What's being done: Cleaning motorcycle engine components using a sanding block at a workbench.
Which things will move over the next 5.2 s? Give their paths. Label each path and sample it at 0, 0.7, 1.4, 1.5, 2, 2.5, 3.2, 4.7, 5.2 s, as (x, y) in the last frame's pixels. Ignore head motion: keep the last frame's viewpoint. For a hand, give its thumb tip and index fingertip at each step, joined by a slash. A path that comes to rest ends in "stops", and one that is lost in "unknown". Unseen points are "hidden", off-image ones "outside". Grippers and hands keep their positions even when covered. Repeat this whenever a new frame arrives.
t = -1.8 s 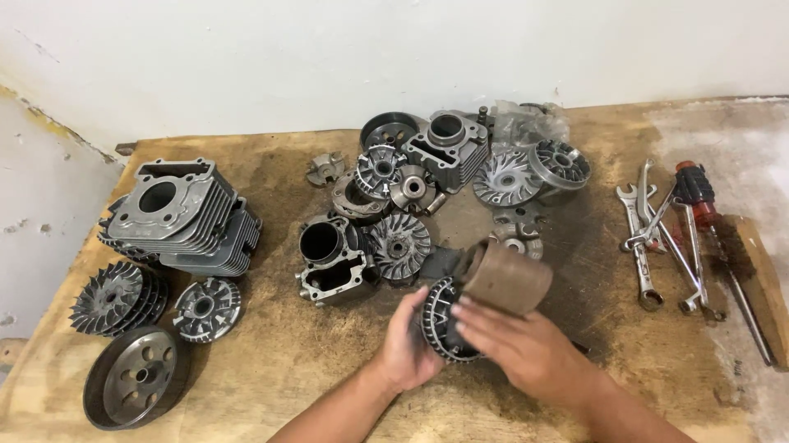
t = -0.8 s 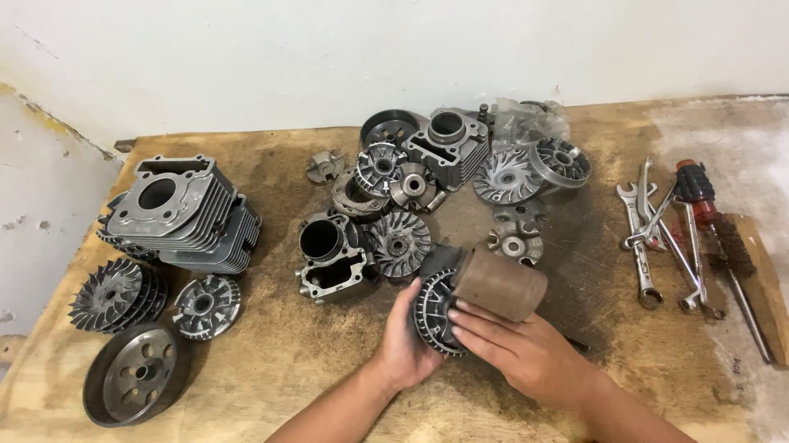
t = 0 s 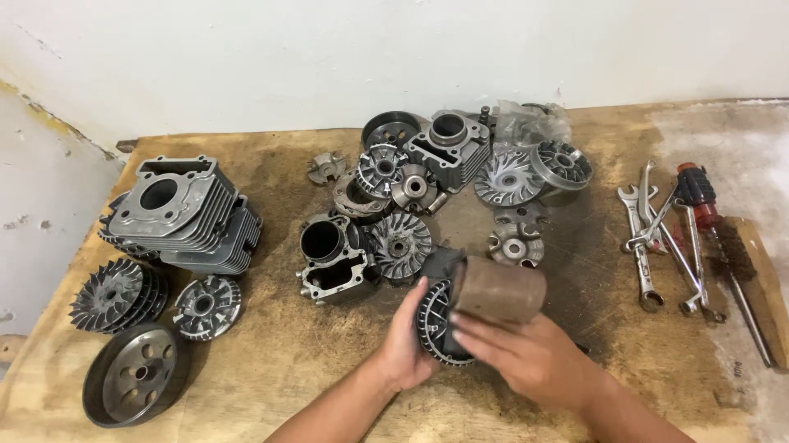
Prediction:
round finned variator pulley: (446, 321) (451, 325) (445, 330) (451, 327) (444, 334) (449, 315) (439, 309) (444, 312) (463, 320)
brown folded sandpaper: (497, 293) (503, 274) (490, 293) (494, 287) (485, 300) (504, 270) (502, 278) (502, 288) (571, 241)
left hand: (420, 278)/(459, 276) (422, 280)/(433, 287) (427, 282)/(479, 285) (424, 281)/(433, 289) (427, 281)/(470, 284) (418, 277)/(460, 270) (407, 276)/(457, 275) (406, 280)/(457, 271) (471, 341)/(483, 279)
right hand: (479, 339)/(453, 334) (485, 331)/(458, 323) (482, 364)/(447, 342) (483, 339)/(452, 327) (482, 364)/(452, 343) (497, 345)/(467, 315) (482, 350)/(462, 335) (488, 332)/(461, 323) (532, 301)/(517, 282)

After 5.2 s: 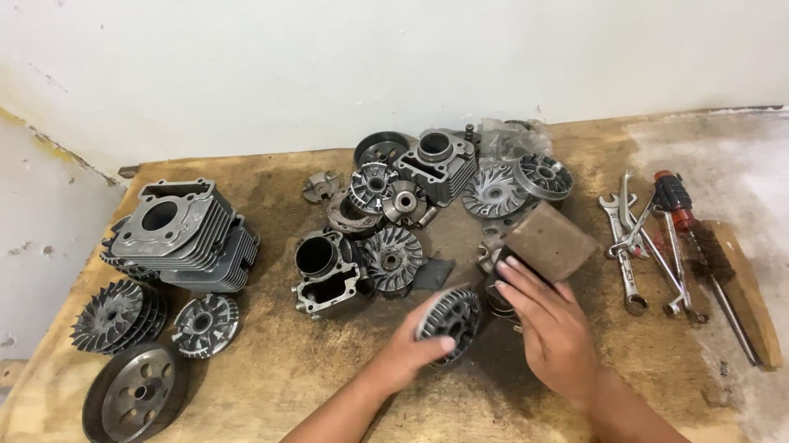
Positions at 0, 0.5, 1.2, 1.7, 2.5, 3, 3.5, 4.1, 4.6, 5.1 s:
round finned variator pulley: (450, 324) (444, 331) (440, 325) (444, 329) (445, 327) (435, 338) (434, 334) (438, 333) stops
brown folded sandpaper: (547, 245) (498, 262) (498, 277) (492, 270) (498, 267) (478, 299) (476, 285) (490, 276) (514, 264) (497, 269)
left hand: (456, 343)/(468, 285) (457, 353)/(472, 308) (452, 351)/(461, 276) (453, 350)/(468, 288) (451, 349)/(464, 285) (454, 352)/(460, 277) (451, 346)/(459, 303) (444, 361)/(457, 291) (446, 365)/(455, 290) (448, 358)/(461, 289)
right hand: (515, 304)/(500, 285) (486, 327)/(459, 314) (485, 334)/(448, 319) (484, 337)/(444, 317) (486, 330)/(456, 310) (467, 361)/(435, 343) (470, 355)/(443, 331) (478, 334)/(446, 322) (489, 318)/(465, 303) (478, 329)/(455, 312)

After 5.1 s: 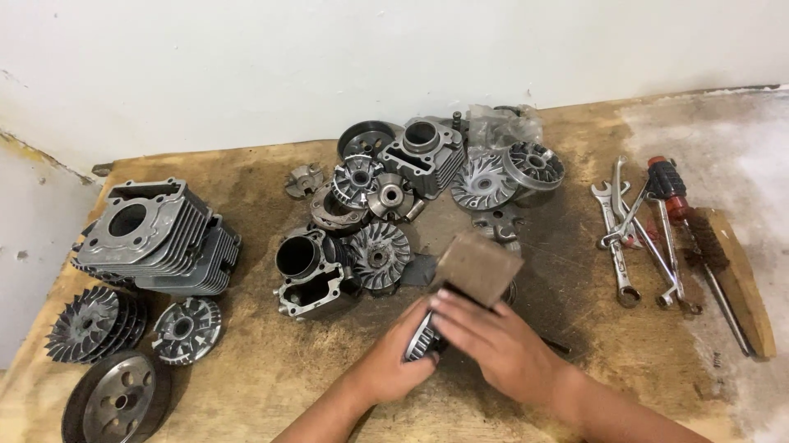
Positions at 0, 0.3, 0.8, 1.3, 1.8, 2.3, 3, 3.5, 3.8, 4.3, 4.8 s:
brown folded sandpaper: (477, 271) (488, 265) (490, 260) (477, 279) (482, 265) (473, 275) (471, 285) (473, 262) (518, 244) (502, 253) (500, 259)
left hand: (429, 362)/(442, 290) (437, 364)/(450, 291) (435, 360)/(443, 284) (431, 361)/(441, 286) (434, 365)/(439, 289) (431, 363)/(445, 294) (438, 365)/(454, 316) (434, 351)/(452, 322) (396, 306)/(416, 304) (427, 316)/(423, 274) (424, 317)/(409, 278)
right hand: (458, 333)/(433, 317) (467, 324)/(443, 313) (471, 333)/(446, 304) (453, 340)/(427, 331) (471, 317)/(439, 304) (467, 332)/(429, 325) (447, 359)/(426, 344) (470, 315)/(437, 305) (503, 308)/(478, 283) (481, 323)/(462, 293) (482, 329)/(460, 293)

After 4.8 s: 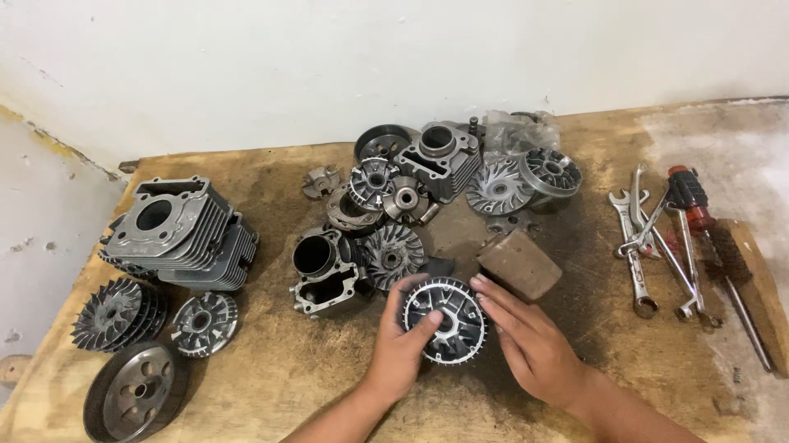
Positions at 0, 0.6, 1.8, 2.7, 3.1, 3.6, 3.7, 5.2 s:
brown folded sandpaper: (519, 263) (522, 258) (542, 262) (524, 280) (537, 272) (547, 277) stops
left hand: (441, 319)/(426, 279) (456, 335)/(438, 275) (461, 339)/(454, 301) (450, 340)/(452, 298) (451, 343)/(451, 306) (458, 342)/(462, 304) (458, 341)/(461, 301) (459, 343)/(457, 309)
right hand: (499, 333)/(478, 296) (509, 321)/(482, 278) (504, 327)/(477, 297) (478, 341)/(454, 303) (495, 331)/(472, 288) (499, 332)/(475, 300) (504, 334)/(481, 298) (495, 339)/(477, 303)

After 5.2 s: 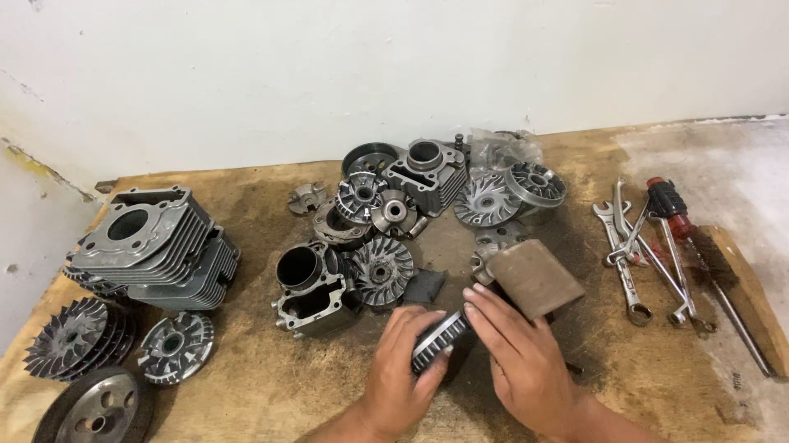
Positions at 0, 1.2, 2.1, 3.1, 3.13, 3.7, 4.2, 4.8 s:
brown folded sandpaper: (534, 281) (514, 309) (517, 275) (525, 278) (518, 288) (541, 260) (549, 269) (532, 301)
right hand: (485, 347)/(466, 307) (466, 372)/(437, 348) (488, 345)/(457, 308) (479, 344)/(450, 332) (474, 357)/(446, 339) (508, 316)/(475, 295) (507, 337)/(484, 311) (469, 371)/(450, 345)

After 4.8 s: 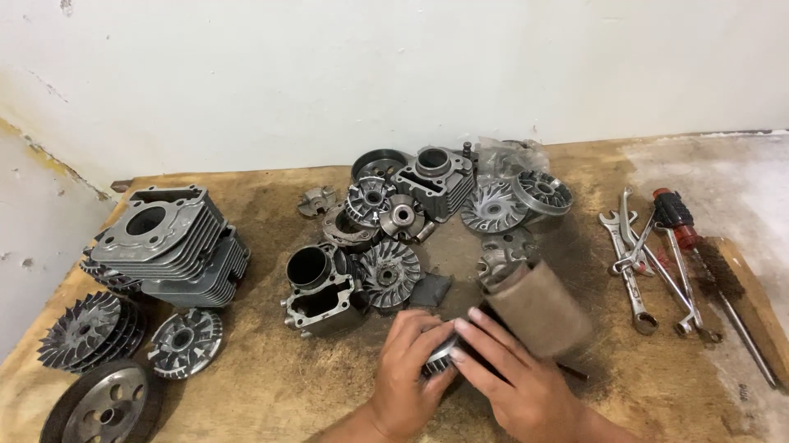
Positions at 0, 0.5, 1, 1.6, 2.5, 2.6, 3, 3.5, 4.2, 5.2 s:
round finned variator pulley: (443, 354) (441, 352) (445, 344) (438, 342) (445, 337) (441, 333) (441, 336) (454, 349) (436, 323) (448, 344)
brown folded sandpaper: (538, 309) (537, 305) (538, 287) (521, 286) (533, 284) (532, 288) (535, 290) (528, 282) (510, 290) (498, 296)
left hand: (457, 363)/(455, 327) (453, 349)/(455, 318) (449, 355)/(452, 315) (450, 345)/(452, 321) (440, 330)/(437, 297) (436, 328)/(430, 300) (439, 329)/(431, 302) (458, 348)/(445, 323) (378, 312)/(427, 299) (437, 351)/(456, 299)
right hand: (474, 378)/(455, 352) (488, 362)/(455, 339) (493, 339)/(462, 319) (489, 340)/(461, 320) (497, 351)/(477, 317) (490, 353)/(474, 318) (496, 359)/(472, 315) (506, 354)/(470, 307) (507, 332)/(500, 287) (502, 344)/(488, 304)

